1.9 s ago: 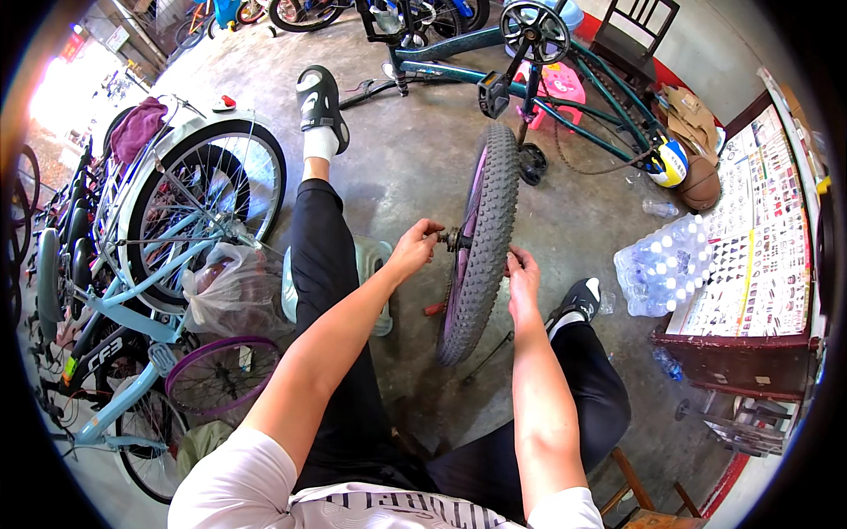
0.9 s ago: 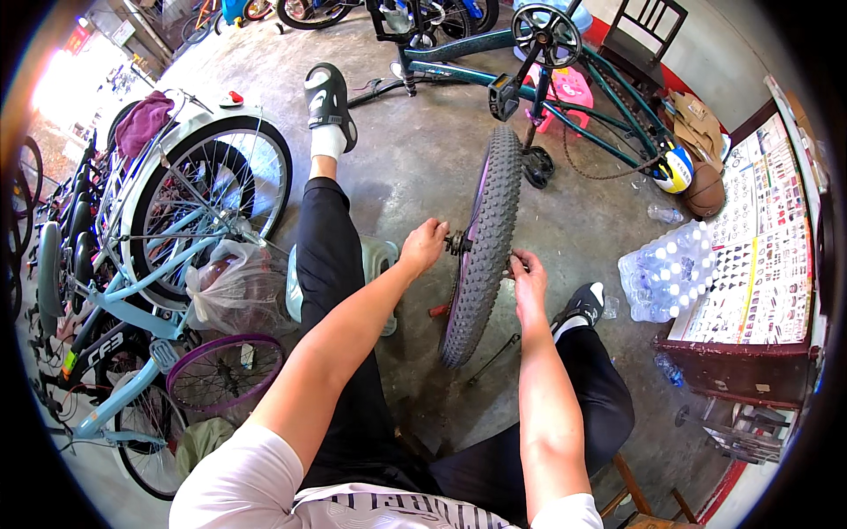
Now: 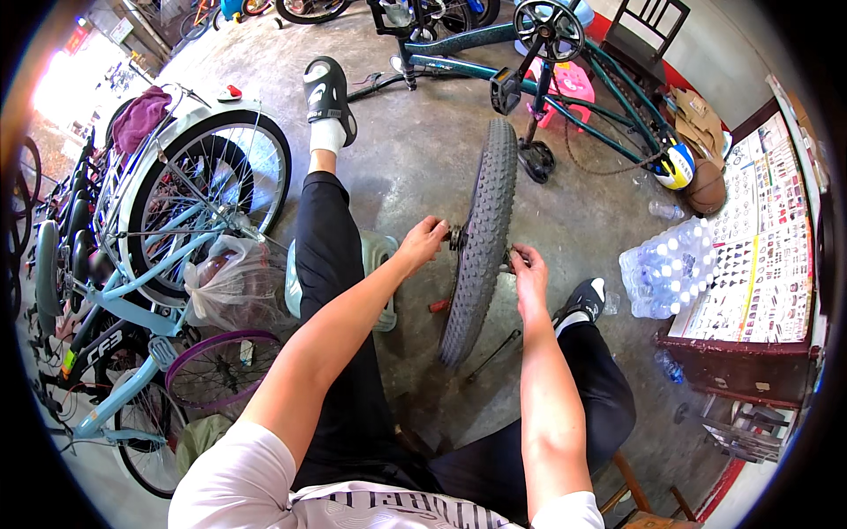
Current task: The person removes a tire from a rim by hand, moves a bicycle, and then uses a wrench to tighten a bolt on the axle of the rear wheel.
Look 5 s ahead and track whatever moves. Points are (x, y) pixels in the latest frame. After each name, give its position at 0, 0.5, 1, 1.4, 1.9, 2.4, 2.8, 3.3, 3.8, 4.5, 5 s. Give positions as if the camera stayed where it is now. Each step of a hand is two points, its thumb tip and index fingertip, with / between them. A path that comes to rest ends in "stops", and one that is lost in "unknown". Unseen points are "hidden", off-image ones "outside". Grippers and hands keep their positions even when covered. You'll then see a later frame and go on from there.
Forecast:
left hand: (444, 223)/(445, 229) (444, 219)/(447, 227) (446, 218)/(445, 227) (446, 228)/(451, 226) (451, 220)/(445, 232) (448, 218)/(441, 232) (448, 216)/(442, 229) (451, 215)/(445, 230) (462, 179)/(446, 174) (510, 202)/(522, 151) (501, 208)/(515, 157)
right hand: (513, 252)/(513, 245) (512, 252)/(513, 245) (515, 252)/(515, 245) (518, 252)/(518, 244) (518, 254)/(519, 247) (517, 255)/(517, 247) (516, 255)/(517, 247) (517, 256)/(517, 248) (515, 291)/(514, 285) (482, 330)/(483, 324) (495, 271)/(515, 250)

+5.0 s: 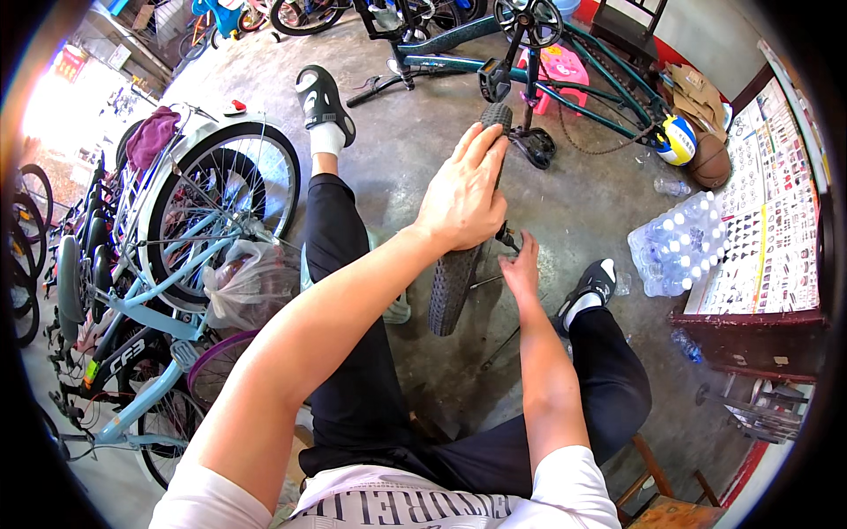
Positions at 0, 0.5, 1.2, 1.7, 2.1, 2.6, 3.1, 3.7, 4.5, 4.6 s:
bicycle wheel with purple rim and knobby tire: (470, 221) (470, 222) (481, 222) (467, 219) (449, 216) (446, 216) (450, 217) (461, 217) stops
black bicycle kickstand: (511, 242) (540, 250) (535, 282) (545, 270) (557, 211) (546, 210) (546, 218) (529, 272) stops
left hand: (493, 190)/(502, 140) (490, 186)/(501, 137) (494, 180)/(508, 134) (480, 179)/(497, 142) (448, 174)/(462, 140) (454, 171)/(463, 141) (460, 173)/(469, 143) (467, 169)/(479, 141) (475, 171)/(483, 144) (475, 172)/(484, 143)
right hand: (504, 258)/(522, 236) (536, 241)/(547, 235) (520, 309)/(514, 316) (534, 298)/(526, 309) (538, 259)/(528, 275) (532, 260)/(525, 275) (530, 265)/(529, 278) (508, 310)/(512, 312) (501, 324)/(503, 325) (500, 318)/(501, 320)

